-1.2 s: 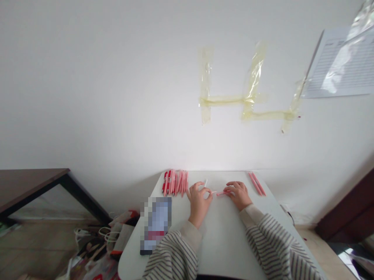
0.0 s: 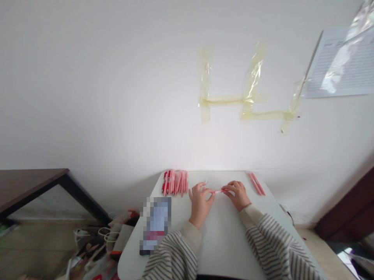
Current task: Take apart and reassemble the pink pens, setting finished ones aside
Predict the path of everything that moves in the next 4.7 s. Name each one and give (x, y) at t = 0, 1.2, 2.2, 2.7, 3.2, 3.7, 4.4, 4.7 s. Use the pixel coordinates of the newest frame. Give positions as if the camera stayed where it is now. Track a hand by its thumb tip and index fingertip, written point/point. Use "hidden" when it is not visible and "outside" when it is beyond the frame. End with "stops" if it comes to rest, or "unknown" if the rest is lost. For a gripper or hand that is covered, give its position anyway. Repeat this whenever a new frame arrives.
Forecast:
pink pen tip section with refill: (206, 184) (206, 184) (205, 188) (205, 188) (207, 188) (208, 189) stops
left hand: (212, 195)/(214, 193) (209, 195)/(209, 191) (203, 192)/(201, 193) (201, 192)/(201, 192) (202, 192)/(203, 190) (202, 192)/(204, 189) (205, 192)/(206, 190) (206, 192)/(207, 191)
right hand: (224, 191)/(221, 189) (224, 189)/(222, 188) (226, 188)/(224, 186) (226, 188)/(224, 186) (228, 186)/(226, 184) (230, 186)/(227, 184) (229, 187)/(226, 186) (227, 188)/(224, 187)

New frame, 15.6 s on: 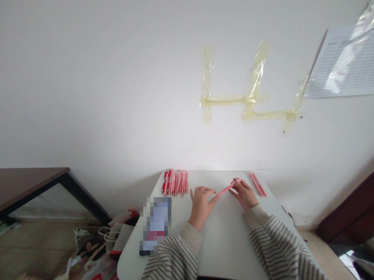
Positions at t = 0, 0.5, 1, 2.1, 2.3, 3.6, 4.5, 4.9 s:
pink pen: (224, 191) (236, 196) (237, 195) (236, 195) (236, 195) (243, 181) (249, 182) (248, 182)
right hand: (236, 181)/(235, 181) (246, 175)/(242, 183) (245, 177)/(246, 188) (244, 178)/(246, 187) (244, 178)/(245, 187) (239, 180)/(240, 178) (251, 180)/(247, 179) (251, 179)/(247, 179)

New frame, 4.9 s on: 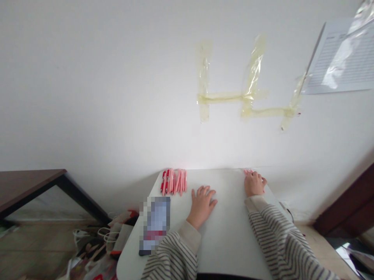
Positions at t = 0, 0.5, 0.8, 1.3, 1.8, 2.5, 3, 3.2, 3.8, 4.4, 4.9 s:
pink pen: (185, 180) (185, 180) (185, 180) (185, 180) (186, 180) (189, 180) (192, 180) (197, 181) (215, 188) stops
left hand: (216, 202)/(216, 193) (215, 202)/(216, 193) (216, 202)/(216, 193) (215, 200)/(215, 193) (191, 189)/(186, 180) (188, 188)/(186, 187) (189, 187)/(188, 186) (192, 187)/(192, 186) (205, 190)/(206, 190) (207, 191)/(208, 191) (208, 192)/(211, 188)
right hand: (249, 177)/(246, 176) (246, 175)/(244, 172) (234, 182)/(229, 175) (227, 192)/(224, 184) (228, 191)/(224, 184) (228, 191)/(224, 184) (228, 191)/(224, 184) (228, 191)/(224, 184) (228, 188)/(224, 181) (225, 188)/(222, 187) (227, 187)/(223, 186)

